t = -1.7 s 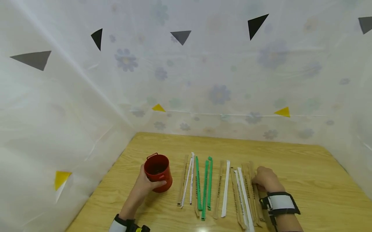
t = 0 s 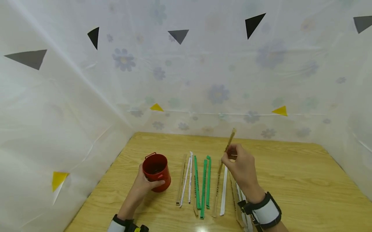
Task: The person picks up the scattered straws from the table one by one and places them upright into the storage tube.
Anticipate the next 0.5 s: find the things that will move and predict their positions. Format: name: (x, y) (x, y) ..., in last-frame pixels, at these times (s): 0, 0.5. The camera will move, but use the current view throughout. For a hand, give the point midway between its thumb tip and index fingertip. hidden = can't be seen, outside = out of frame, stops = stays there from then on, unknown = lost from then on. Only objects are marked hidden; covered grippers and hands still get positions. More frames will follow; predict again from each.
brown paper-wrapped straw: (226, 152) (202, 155)
right hand: (228, 153) (204, 157)

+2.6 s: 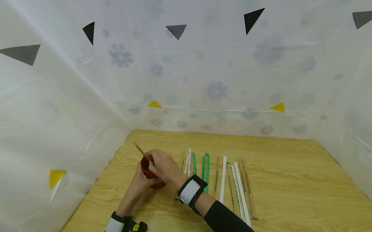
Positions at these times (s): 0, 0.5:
brown paper-wrapped straw: (144, 154) (139, 165)

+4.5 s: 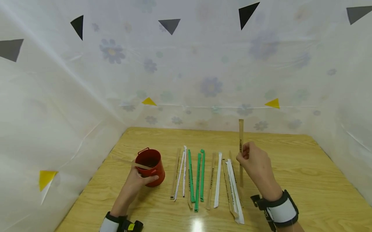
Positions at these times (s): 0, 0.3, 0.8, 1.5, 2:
brown paper-wrapped straw: (241, 152) (238, 148) (233, 147) (215, 151) (199, 144)
right hand: (243, 153) (240, 151) (233, 150) (214, 155) (198, 146)

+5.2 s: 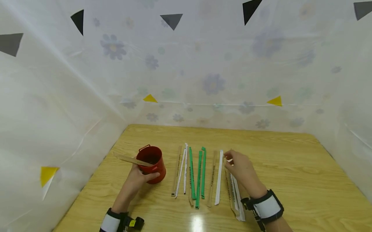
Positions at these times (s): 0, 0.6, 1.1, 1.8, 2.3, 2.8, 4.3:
brown paper-wrapped straw: (236, 170) (236, 170) (239, 176) (240, 168) (239, 154) (237, 149) (225, 151)
right hand: (227, 160) (240, 173) (242, 177) (241, 170) (238, 160) (237, 156) (215, 157)

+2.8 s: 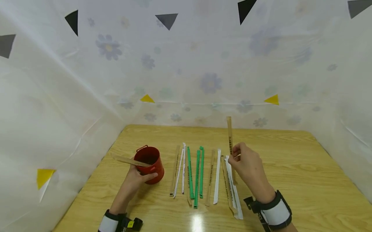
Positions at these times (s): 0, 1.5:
brown paper-wrapped straw: (231, 150) (219, 152)
right hand: (234, 155) (212, 157)

